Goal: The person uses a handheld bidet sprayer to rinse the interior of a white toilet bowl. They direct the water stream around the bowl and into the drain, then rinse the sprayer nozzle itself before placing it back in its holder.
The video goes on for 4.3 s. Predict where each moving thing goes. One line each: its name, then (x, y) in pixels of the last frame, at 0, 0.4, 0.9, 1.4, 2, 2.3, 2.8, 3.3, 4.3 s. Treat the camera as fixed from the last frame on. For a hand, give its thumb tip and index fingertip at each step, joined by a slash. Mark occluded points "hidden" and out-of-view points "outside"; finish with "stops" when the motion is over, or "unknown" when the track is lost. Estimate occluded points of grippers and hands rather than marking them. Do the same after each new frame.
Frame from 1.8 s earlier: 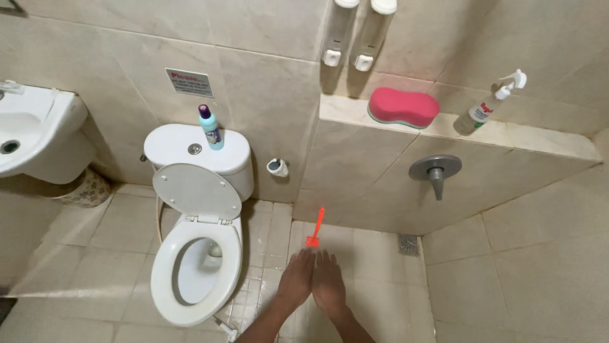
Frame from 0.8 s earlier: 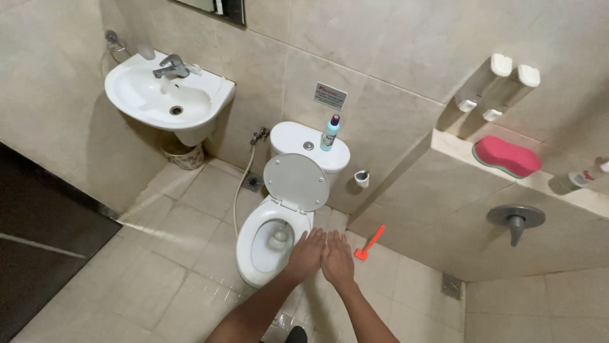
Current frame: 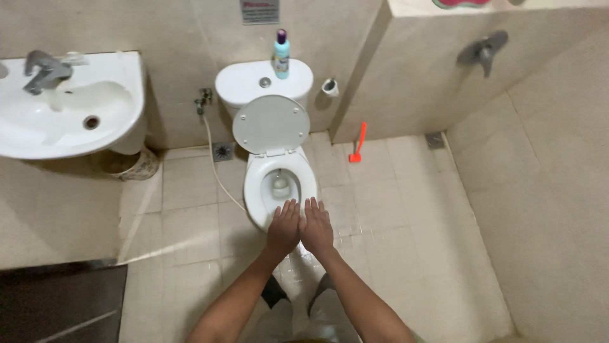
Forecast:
left hand: (300, 218)/(297, 204) (318, 266)/(316, 248) (312, 301)/(310, 281) (278, 322)/(282, 300) (302, 298)/(304, 284) (299, 287)/(303, 275) (296, 277)/(299, 264) (296, 272)/(299, 259) (292, 272)/(294, 271)
right hand: (302, 218)/(308, 200) (320, 262)/(331, 245) (312, 297)/(324, 280) (281, 317)/(297, 303) (300, 299)/(312, 290) (302, 286)/(308, 278) (298, 279)/(307, 271) (297, 274)/(304, 264) (298, 277)/(302, 269)

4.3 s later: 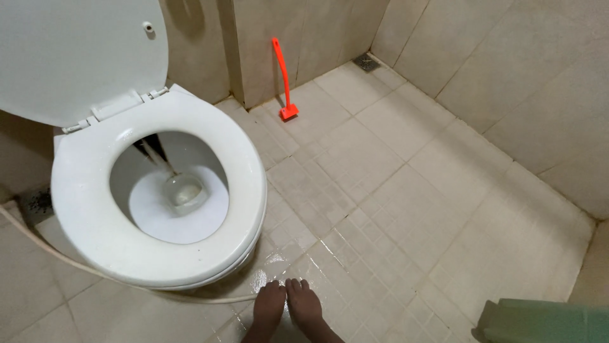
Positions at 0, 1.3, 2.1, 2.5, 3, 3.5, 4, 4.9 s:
white handheld bidet sprayer with hose: hidden hidden (266, 175) (269, 99) (377, 22) outside outside outside
left hand: (277, 298)/(279, 294) (263, 274)/(261, 263) (281, 197)/(273, 183) (282, 129)/(274, 132) (313, 65)/(304, 95) outside outside outside
right hand: (291, 298)/(290, 280) (268, 294)/(255, 269) (292, 162)/(279, 140) (274, 109)/(273, 74) (304, 59)/(318, 19) outside outside outside

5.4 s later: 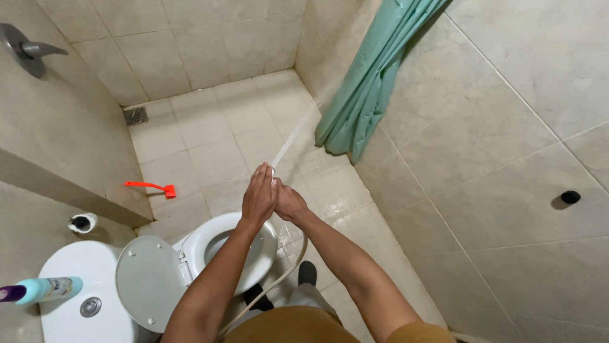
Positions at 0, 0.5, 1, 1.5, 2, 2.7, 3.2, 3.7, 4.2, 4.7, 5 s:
white handheld bidet sprayer with hose: (273, 175) (278, 167) (295, 164) (298, 168) (276, 177) (266, 164) (260, 170) (259, 162) (264, 152) (257, 156) (255, 153)
left hand: (275, 182)/(269, 167) (278, 174)/(274, 159) (295, 171)/(292, 157) (299, 175)/(295, 161) (278, 183)/(273, 171) (267, 169)/(263, 158) (259, 170)/(256, 159) (259, 162)/(255, 151) (265, 157)/(260, 144) (257, 159)/(252, 148) (255, 159)/(250, 146)
right hand: (271, 197)/(275, 185) (275, 185)/(280, 175) (291, 179)/(296, 173) (296, 180)/(298, 175) (278, 186)/(279, 180) (269, 183)/(268, 178) (264, 185)/(261, 177) (264, 178)/(264, 165) (266, 169)/(268, 159) (260, 171)/(261, 163) (259, 169)/(259, 160)

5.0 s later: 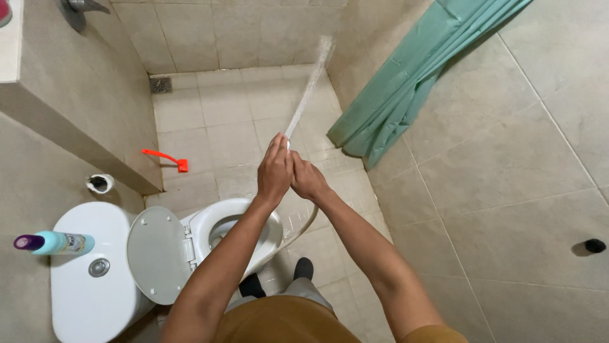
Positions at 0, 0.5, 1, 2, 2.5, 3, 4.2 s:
white handheld bidet sprayer with hose: (288, 146) (283, 157) (272, 163) (248, 177) (244, 183) (242, 184) (237, 185)
left hand: (288, 152)/(284, 137) (283, 160)/(279, 149) (271, 167)/(267, 156) (247, 179)/(244, 169) (243, 184)/(240, 175) (241, 186)/(237, 176) (237, 188)/(233, 177)
right hand: (289, 162)/(289, 152) (284, 174)/(287, 166) (274, 179)/(277, 172) (251, 192)/(253, 187) (246, 199)/(247, 192) stops

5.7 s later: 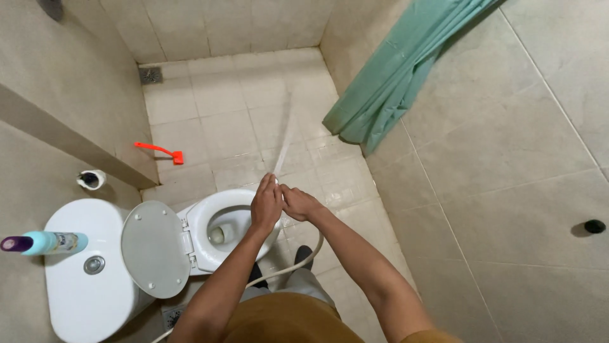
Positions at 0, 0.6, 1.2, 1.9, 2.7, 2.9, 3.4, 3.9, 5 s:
white handheld bidet sprayer with hose: (277, 183) (299, 194) (308, 199) (308, 211) (283, 217) (263, 217) (272, 214) (262, 214) (253, 203)
left hand: (276, 185)/(274, 176) (299, 196)/(297, 188) (308, 200)/(306, 192) (308, 212)/(305, 204) (281, 216)/(277, 208) (261, 216)/(257, 208) (271, 214)/(269, 205) (261, 213)/(258, 205) (255, 202)/(247, 190)
right hand: (278, 200)/(282, 192) (299, 212)/(303, 204) (308, 215)/(311, 210) (308, 227)/(309, 214) (284, 231)/(284, 221) (263, 231)/(262, 218) (274, 230)/(276, 220) (262, 227)/(264, 218) (262, 215)/(257, 202)

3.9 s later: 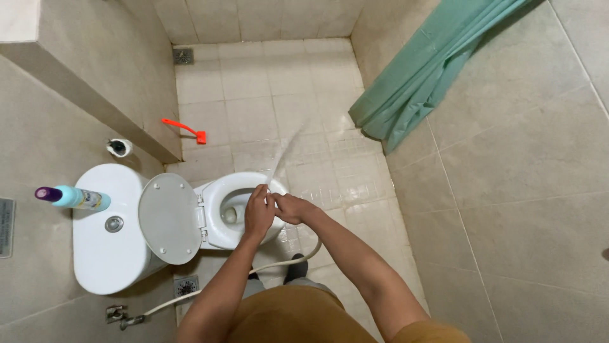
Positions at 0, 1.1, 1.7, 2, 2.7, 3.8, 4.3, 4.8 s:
white handheld bidet sprayer with hose: (269, 195) (261, 183) (243, 190) (245, 191) (228, 197) (243, 200) (287, 197) (318, 203)
left hand: (268, 193)/(266, 186) (264, 182)/(257, 169) (243, 190)/(236, 176) (246, 190)/(239, 177) (229, 198)/(221, 187) (240, 200)/(236, 190) (283, 195)/(281, 186) (314, 197)/(315, 189)
right hand: (268, 208)/(272, 199) (268, 195)/(266, 182) (250, 206)/(246, 189) (254, 205)/(251, 189) (239, 212)/(234, 200) (250, 214)/(248, 205) (289, 212)/(289, 203) (316, 215)/(317, 204)

